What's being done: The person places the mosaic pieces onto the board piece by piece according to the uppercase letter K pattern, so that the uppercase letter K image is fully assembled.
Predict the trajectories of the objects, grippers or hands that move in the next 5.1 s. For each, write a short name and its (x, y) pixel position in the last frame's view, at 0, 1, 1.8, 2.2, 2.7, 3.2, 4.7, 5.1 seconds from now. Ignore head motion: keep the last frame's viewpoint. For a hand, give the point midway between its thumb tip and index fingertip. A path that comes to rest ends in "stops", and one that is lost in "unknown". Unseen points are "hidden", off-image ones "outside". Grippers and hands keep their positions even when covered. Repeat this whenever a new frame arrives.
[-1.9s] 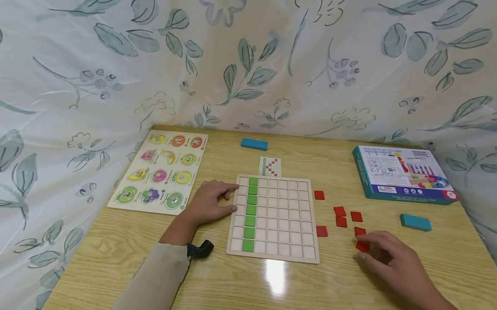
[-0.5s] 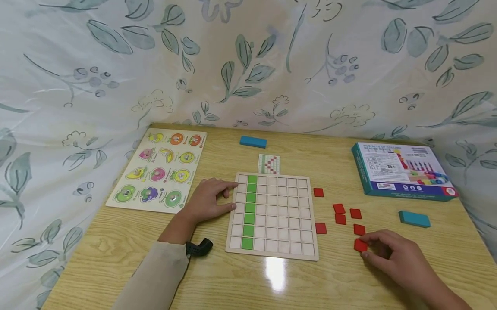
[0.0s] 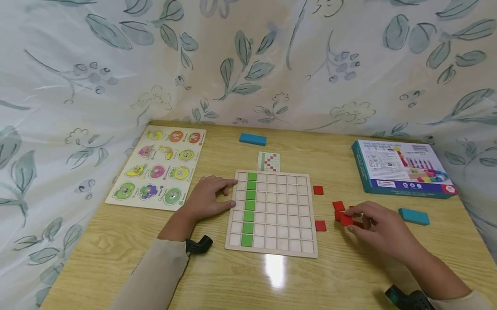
red square mosaic tile: (346, 220) (317, 191) (299, 180) (293, 178) stops
right hand: (349, 223) (319, 193) (301, 183) (296, 179) (294, 180) (293, 180) (316, 190) (319, 191)

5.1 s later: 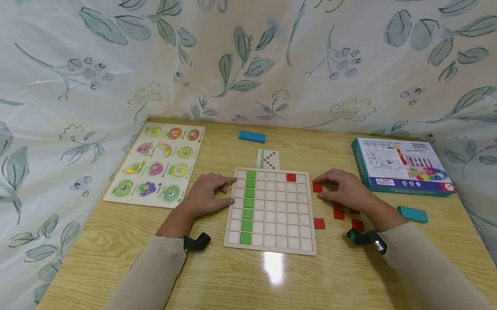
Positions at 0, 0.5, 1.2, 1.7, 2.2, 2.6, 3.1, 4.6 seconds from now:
red square mosaic tile: (318, 188) (317, 187) (312, 182) (296, 182) (285, 184) (282, 185) stops
right hand: (319, 189) (319, 188) (313, 183) (296, 184) (286, 186) (282, 187) (281, 188) (298, 197)

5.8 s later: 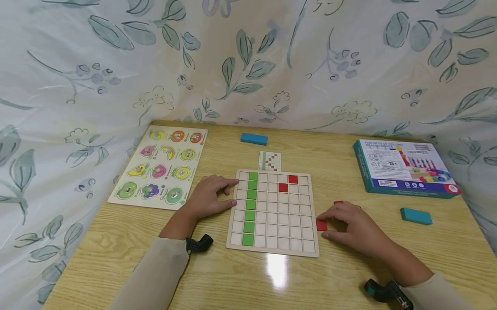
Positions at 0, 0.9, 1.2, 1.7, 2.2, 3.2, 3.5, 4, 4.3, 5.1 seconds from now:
red square mosaic tile: (322, 225) (324, 224) (323, 220) (320, 211) (309, 204) (284, 201) (278, 198) (272, 197) stops
right hand: (322, 228) (326, 226) (326, 223) (322, 213) (311, 207) (285, 203) (280, 200) (275, 198) stops

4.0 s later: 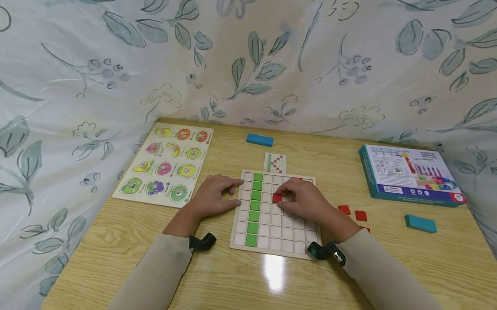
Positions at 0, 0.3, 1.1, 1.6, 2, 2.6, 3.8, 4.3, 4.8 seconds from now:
right hand: (279, 200) (279, 200) (279, 200) (281, 199) (287, 201) (297, 204) (330, 209) (346, 210) (347, 209)

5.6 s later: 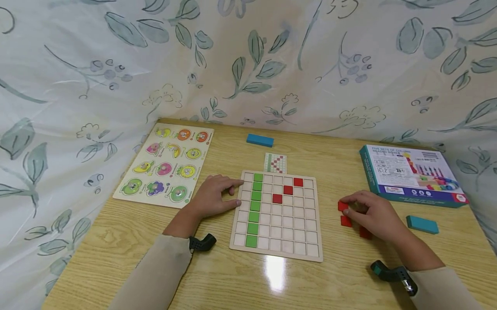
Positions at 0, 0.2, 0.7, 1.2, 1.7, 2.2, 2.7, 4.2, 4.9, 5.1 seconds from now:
red square mosaic tile: (342, 206) (342, 206) (342, 205) (338, 204) (331, 203) (319, 203) (304, 204) (266, 207) stops
right hand: (345, 207) (344, 207) (344, 207) (341, 205) (333, 205) (319, 204) (304, 206) (267, 209) stops

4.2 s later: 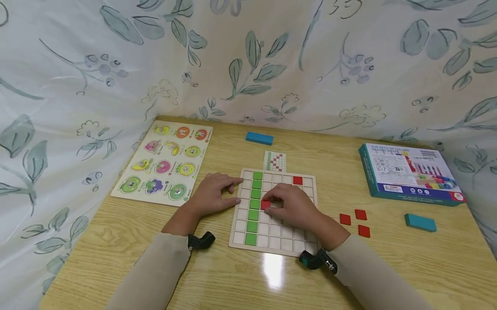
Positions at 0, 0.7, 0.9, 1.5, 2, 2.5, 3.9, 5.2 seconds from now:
right hand: (266, 207) (265, 208) (265, 207) (266, 208) (278, 210) (292, 213) (334, 218) (347, 223)

